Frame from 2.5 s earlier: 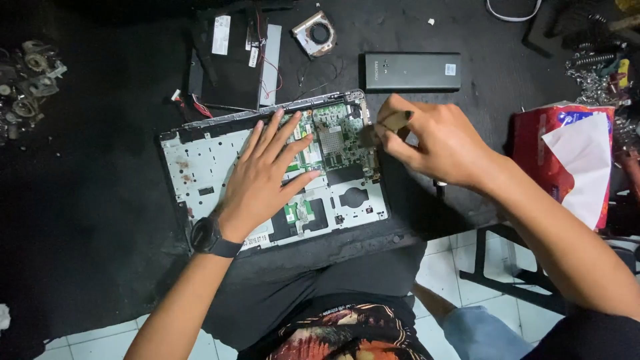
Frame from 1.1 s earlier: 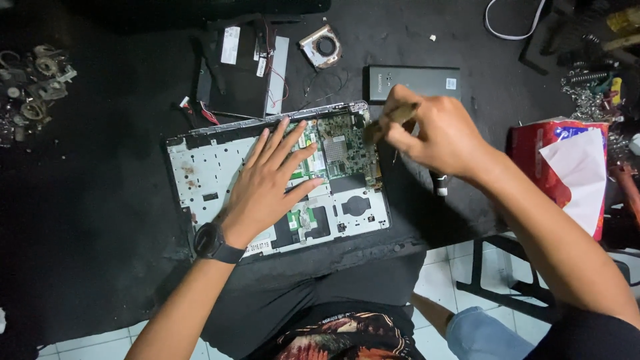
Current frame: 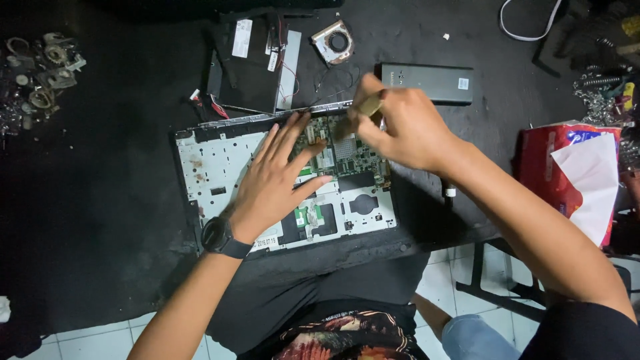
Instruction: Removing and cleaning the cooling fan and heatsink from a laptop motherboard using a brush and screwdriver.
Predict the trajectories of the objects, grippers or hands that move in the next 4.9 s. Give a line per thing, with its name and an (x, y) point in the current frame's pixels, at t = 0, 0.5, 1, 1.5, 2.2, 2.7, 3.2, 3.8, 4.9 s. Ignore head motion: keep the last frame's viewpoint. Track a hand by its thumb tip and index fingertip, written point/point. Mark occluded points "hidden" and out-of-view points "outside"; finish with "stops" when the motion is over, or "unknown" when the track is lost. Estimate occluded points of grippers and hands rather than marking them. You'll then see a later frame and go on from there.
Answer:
wooden-handled paintbrush: (358, 114) (370, 130) (399, 170) (359, 176) (304, 116) (407, 113) (432, 172) (422, 168) (422, 168)
laptop cooling fan: (334, 43) (334, 43) (334, 43) (334, 43) (334, 43) (334, 43) (334, 43) (334, 43) (390, 143)
left hand: (330, 178)/(326, 143) (329, 179)/(315, 155) (329, 180)/(318, 143) (335, 193)/(318, 139) (330, 196)/(285, 113) (331, 194)/(303, 121) (332, 187)/(326, 142) stops
right hand: (352, 113)/(360, 121) (374, 138)/(379, 127) (393, 175)/(401, 172) (360, 176)/(359, 175) (318, 114)/(316, 118) (408, 104)/(417, 121) (412, 157)/(447, 177) (412, 106)/(429, 101) (406, 135)/(420, 119)

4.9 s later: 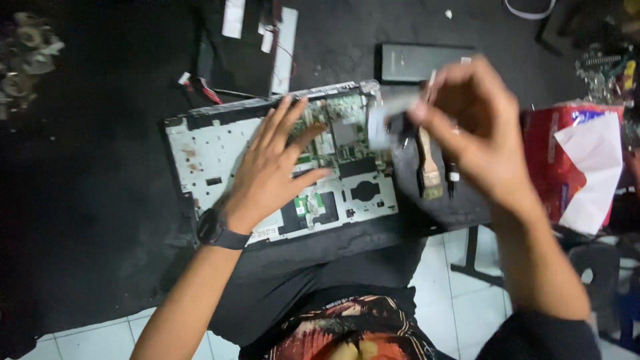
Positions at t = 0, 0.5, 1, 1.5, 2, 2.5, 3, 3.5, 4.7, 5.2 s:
wooden-handled paintbrush: (428, 160) (428, 160) (428, 160) (424, 134) (372, 119) (371, 130) (376, 125) (350, 118) (351, 135) (358, 134)
laptop cooling fan: (396, 121) (364, 191) (342, 163) (313, 114) (317, 119) (320, 121) (315, 127) (310, 132) (286, 143) (289, 135)
left hand: (329, 172)/(326, 124) (323, 157)/(322, 138) (337, 173)/(340, 164) (312, 128)/(299, 105) (312, 134)/(304, 101) (312, 136)/(304, 98) (310, 136)/(306, 122) (316, 134)/(312, 124) (309, 135)/(309, 127) (309, 133)/(300, 127)
right hand: (413, 112)/(429, 94) (376, 187)/(380, 174) (427, 152)/(441, 145) (416, 150)/(438, 148) (371, 121)/(370, 109) (362, 135)/(365, 119) (377, 121)/(376, 115) (349, 125)/(355, 118) (352, 131)/(355, 128) (353, 130)/(355, 126)

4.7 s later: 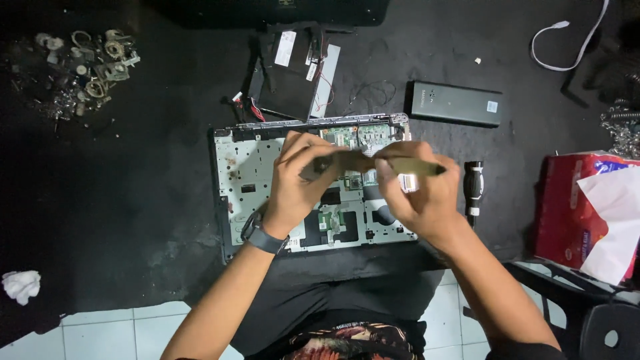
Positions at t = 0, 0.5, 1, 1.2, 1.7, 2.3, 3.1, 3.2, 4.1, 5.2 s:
wooden-handled paintbrush: (385, 163) (392, 163) (394, 171) (385, 179) (378, 184) (363, 251) (368, 201) (389, 179) (460, 187) (453, 185)
laptop cooling fan: (322, 165) (324, 159) (319, 164) (322, 162) (322, 166) (325, 157) (334, 153) (332, 153) (332, 154) (387, 219)
left hand: (342, 161)/(344, 153) (342, 159)/(335, 153) (339, 157)/(331, 162) (338, 159)/(335, 156) (337, 164)/(334, 158) (338, 155)/(344, 133) (320, 160)/(341, 132) (316, 159)/(341, 130) (345, 160)/(337, 149) (376, 224)/(375, 204)
right hand: (382, 161)/(385, 159) (383, 161)/(385, 157) (381, 169)/(379, 161) (373, 180)/(369, 176) (370, 182)/(370, 175) (347, 253)/(354, 239) (358, 202)/(369, 208) (384, 178)/(390, 185) (440, 187)/(463, 185) (396, 222)/(402, 211)

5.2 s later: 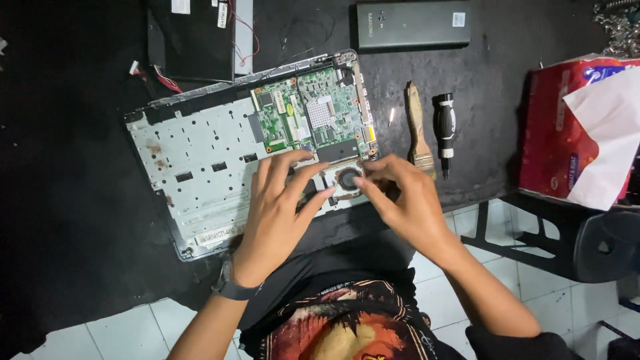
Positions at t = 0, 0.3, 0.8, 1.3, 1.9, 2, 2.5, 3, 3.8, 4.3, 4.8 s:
left hand: (331, 190)/(327, 166) (330, 186)/(326, 164) (330, 184)/(327, 165) (343, 164)/(354, 150) (342, 158)/(346, 159) stops
right hand: (357, 181)/(362, 167) (358, 180)/(371, 171) (364, 162)/(368, 155) (361, 162)/(359, 158) (361, 163)/(359, 156) (359, 163)/(357, 152) (359, 159)/(356, 155) (355, 161)/(354, 157) (357, 163)/(355, 159) (355, 162)/(354, 159) (361, 158)/(355, 155)

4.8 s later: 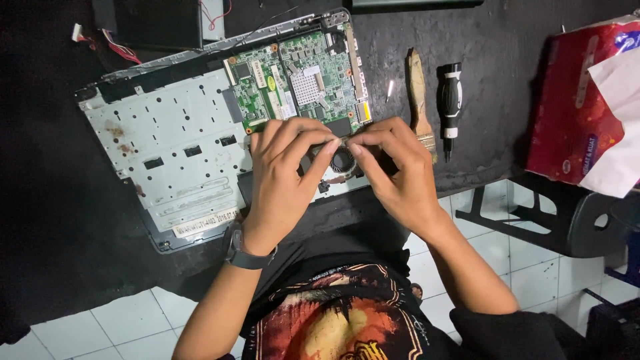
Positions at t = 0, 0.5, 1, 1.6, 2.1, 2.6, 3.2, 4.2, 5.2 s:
right hand: (355, 142)/(348, 138) (351, 147)/(346, 142) (349, 146)/(347, 141) (350, 145)/(345, 142) (350, 146)/(345, 144) (347, 144)/(345, 142) (349, 144)/(347, 142) (347, 152)/(347, 139) (347, 146)/(345, 143)

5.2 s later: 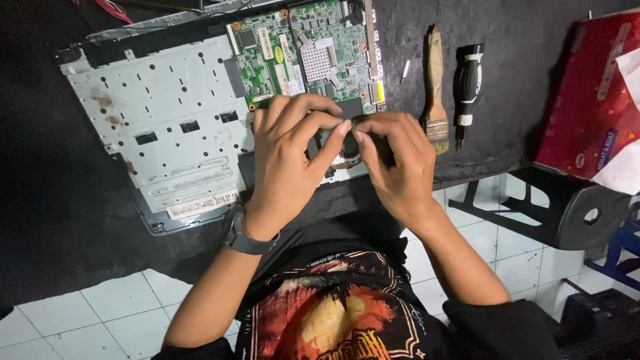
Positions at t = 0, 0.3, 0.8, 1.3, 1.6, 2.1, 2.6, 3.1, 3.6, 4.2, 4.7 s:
right hand: (359, 128)/(356, 126) (354, 131)/(353, 127) (358, 133)/(359, 128) (354, 132)/(354, 128) (356, 129)/(354, 127) (356, 129)/(354, 127) (354, 130)/(353, 128) (354, 131)/(354, 128) (354, 130)/(355, 128) (362, 131)/(364, 127) (363, 124)/(353, 113)

